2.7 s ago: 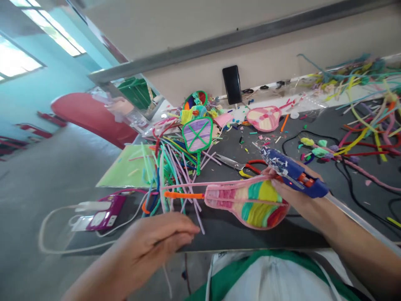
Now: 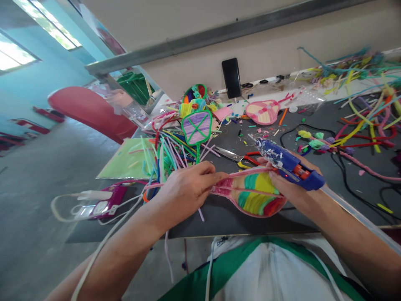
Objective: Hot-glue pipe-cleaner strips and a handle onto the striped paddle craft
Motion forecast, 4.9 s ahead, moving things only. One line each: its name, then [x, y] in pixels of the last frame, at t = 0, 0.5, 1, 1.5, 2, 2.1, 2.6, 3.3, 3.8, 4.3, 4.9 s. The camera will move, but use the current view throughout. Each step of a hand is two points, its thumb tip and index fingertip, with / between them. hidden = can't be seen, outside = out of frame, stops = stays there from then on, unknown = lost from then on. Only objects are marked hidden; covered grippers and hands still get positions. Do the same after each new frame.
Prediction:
blue hot glue gun: [289, 165] [290, 163] [289, 163] [267, 168] [267, 168] [282, 165] [284, 195] [268, 196] [272, 193] [287, 191] [298, 160]
left hand: [211, 181]/[228, 176] [212, 182]/[229, 175] [212, 182]/[228, 176] [212, 181]/[225, 180] [212, 182]/[225, 183] [212, 181]/[227, 178] [217, 175]/[231, 174] [217, 176]/[230, 174] [217, 177]/[230, 175] [216, 177]/[230, 176] [214, 182]/[233, 177]
right hand: [270, 172]/[265, 163] [270, 171]/[265, 160] [270, 171]/[266, 161] [260, 176]/[252, 171] [257, 178]/[253, 172] [266, 173]/[264, 167] [280, 202]/[274, 192] [271, 205]/[265, 198] [272, 201]/[264, 196] [280, 198]/[277, 191] [280, 169]/[277, 163]

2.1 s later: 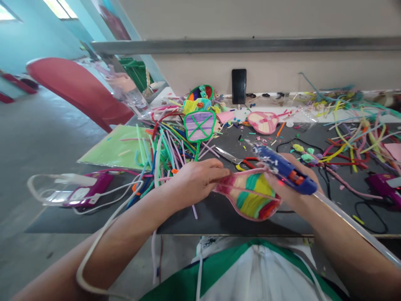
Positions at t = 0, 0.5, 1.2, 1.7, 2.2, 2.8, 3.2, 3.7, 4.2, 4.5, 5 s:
striped pipe-cleaner paddle with orange handle: [247, 193] [248, 193] [247, 193] [247, 193] [248, 194] [254, 196] [260, 199] [260, 203] [263, 207] [261, 209] [265, 206]
blue hot glue gun: [284, 170] [279, 198] [266, 198] [269, 196] [283, 194] [296, 167] [288, 173] [277, 177] [277, 183] [279, 188] [300, 186]
left hand: [216, 178]/[230, 177] [220, 173]/[233, 174] [220, 174]/[232, 174] [220, 175]/[232, 174] [219, 175]/[232, 175] [218, 179]/[236, 177] [223, 181]/[242, 180] [231, 187]/[248, 185] [237, 190]/[247, 191] [234, 190]/[243, 192] [231, 188]/[247, 188]
right hand: [269, 175]/[267, 170] [275, 205]/[271, 195] [267, 207]/[262, 200] [268, 203]/[262, 197] [277, 200]/[275, 194] [279, 174]/[277, 169] [281, 182]/[278, 176] [273, 186]/[269, 182] [273, 193]/[268, 185] [276, 197]/[268, 189] [286, 189]/[280, 182]

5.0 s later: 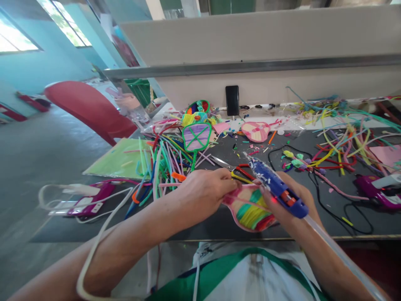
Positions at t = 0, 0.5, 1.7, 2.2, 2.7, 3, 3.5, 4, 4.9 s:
striped pipe-cleaner paddle with orange handle: [249, 207] [246, 209] [248, 207] [246, 209] [244, 204] [244, 173] [250, 158] [244, 171] [206, 180]
blue hot glue gun: [278, 187] [263, 188] [263, 172] [263, 174] [275, 171] [301, 121] [297, 96] [290, 97] [277, 110]
right hand: [266, 190]/[261, 185] [258, 194]/[253, 189] [252, 178]/[254, 173] [251, 178]/[253, 174] [258, 175]/[258, 175] [277, 131]/[278, 131] [271, 112]/[272, 113] [268, 112]/[267, 113] [259, 125]/[260, 124]

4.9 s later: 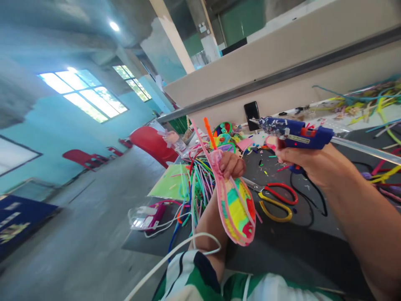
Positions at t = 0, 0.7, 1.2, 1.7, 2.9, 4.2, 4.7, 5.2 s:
striped pipe-cleaner paddle with orange handle: [234, 203] [241, 177] [262, 176] [261, 180] [267, 190] [257, 181] [248, 181] [248, 184]
blue hot glue gun: [296, 134] hidden hidden [282, 134] hidden [301, 129] [291, 148] [289, 149]
left hand: [210, 151]/[225, 162] [220, 144]/[226, 154] [260, 149]/[256, 144] [264, 152]/[259, 146] [276, 161]/[271, 153] [255, 153]/[253, 143] [242, 154]/[238, 149] [243, 157]/[238, 151]

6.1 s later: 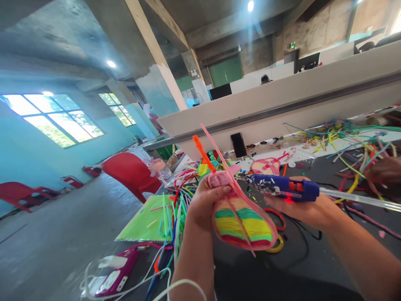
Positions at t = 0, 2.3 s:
striped pipe-cleaner paddle with orange handle: [239, 217] [261, 236]
left hand: [233, 189]/[229, 183] [254, 203]/[254, 196]

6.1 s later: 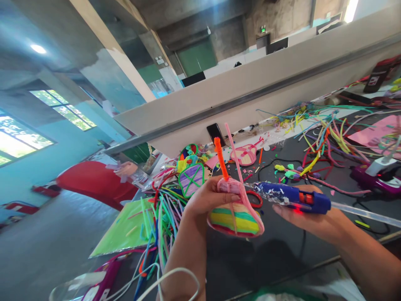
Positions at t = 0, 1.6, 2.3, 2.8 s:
striped pipe-cleaner paddle with orange handle: [234, 212] [236, 201] [235, 202] [233, 209]
left hand: [238, 200]/[237, 193] [243, 197]/[245, 197] [244, 197]/[243, 196] [241, 201]/[239, 197]

